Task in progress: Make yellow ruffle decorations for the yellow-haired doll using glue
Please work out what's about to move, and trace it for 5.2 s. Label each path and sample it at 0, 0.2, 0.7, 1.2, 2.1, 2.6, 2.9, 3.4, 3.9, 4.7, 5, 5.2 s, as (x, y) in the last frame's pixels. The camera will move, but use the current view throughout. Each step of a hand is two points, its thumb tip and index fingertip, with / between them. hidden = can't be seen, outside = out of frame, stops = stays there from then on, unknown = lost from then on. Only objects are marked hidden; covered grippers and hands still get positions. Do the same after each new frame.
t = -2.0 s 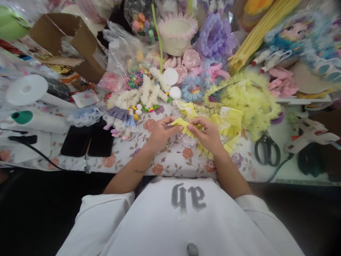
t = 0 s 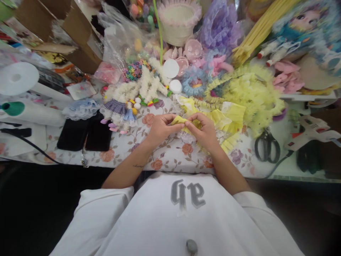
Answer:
yellow pleated ruffle strip with white lace: (183, 122) (183, 122) (184, 122) (185, 124) (185, 123) (185, 123) (187, 122) (187, 114) (190, 111) (189, 115) stops
left hand: (186, 126)/(182, 126) (184, 124)/(181, 125) (185, 124)/(183, 124) (184, 124)/(183, 124) (183, 122)/(184, 124) (184, 124)/(183, 124) (185, 124)/(185, 125) (187, 117)/(181, 121) (187, 119)/(181, 124) stops
right hand: (186, 121)/(188, 125) (185, 121)/(188, 125) (185, 121)/(186, 124) (187, 121)/(187, 123) (185, 119)/(185, 124) (187, 121)/(188, 126) (188, 120)/(190, 125) (187, 111)/(191, 116) (189, 113)/(191, 118) (192, 112)/(194, 117) (193, 111)/(195, 117) (195, 110)/(196, 115)

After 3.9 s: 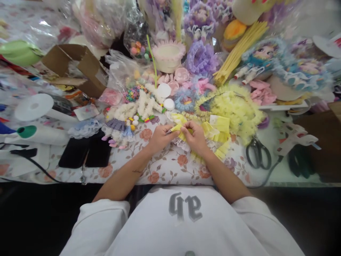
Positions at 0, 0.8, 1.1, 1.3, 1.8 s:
left hand: (179, 132)/(174, 137) (180, 133)/(175, 137) (180, 133)/(174, 138) (181, 134)/(177, 136) (179, 135)/(176, 123)

